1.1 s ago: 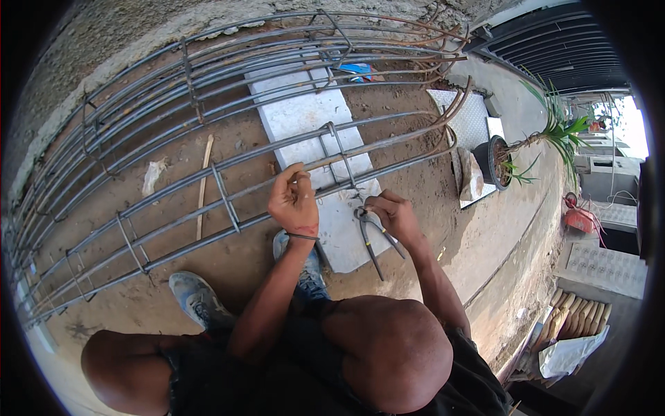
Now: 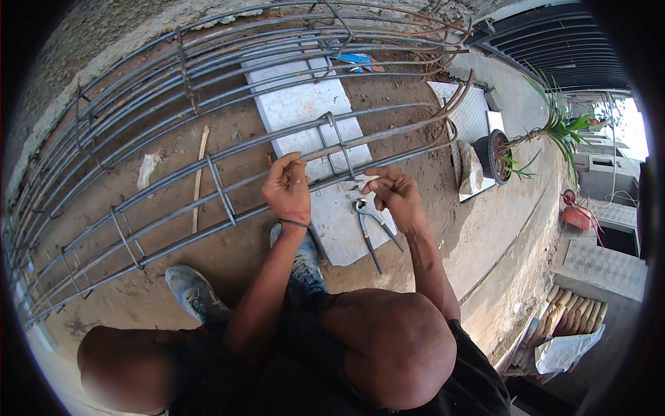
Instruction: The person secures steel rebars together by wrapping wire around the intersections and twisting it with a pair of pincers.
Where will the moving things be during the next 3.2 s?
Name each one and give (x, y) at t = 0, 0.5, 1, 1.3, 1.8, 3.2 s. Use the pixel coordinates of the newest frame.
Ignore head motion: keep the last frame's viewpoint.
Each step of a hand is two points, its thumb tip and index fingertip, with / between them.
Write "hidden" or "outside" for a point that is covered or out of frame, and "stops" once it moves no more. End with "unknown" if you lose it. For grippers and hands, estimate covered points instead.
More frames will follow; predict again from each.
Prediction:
thin metal tie wire: (361, 183) (349, 196) (364, 187) (344, 198) (364, 156) hidden
left hand: (297, 162)/(299, 154) (298, 162)/(301, 155) (297, 161)/(300, 154) (297, 163)/(300, 155) (296, 163)/(298, 156) (353, 161)/(332, 153)
right hand: (372, 185)/(368, 182) (351, 198)/(354, 204) (371, 185)/(371, 197) (347, 203)/(352, 212) (375, 151)/(376, 160) (336, 212)/(330, 211)

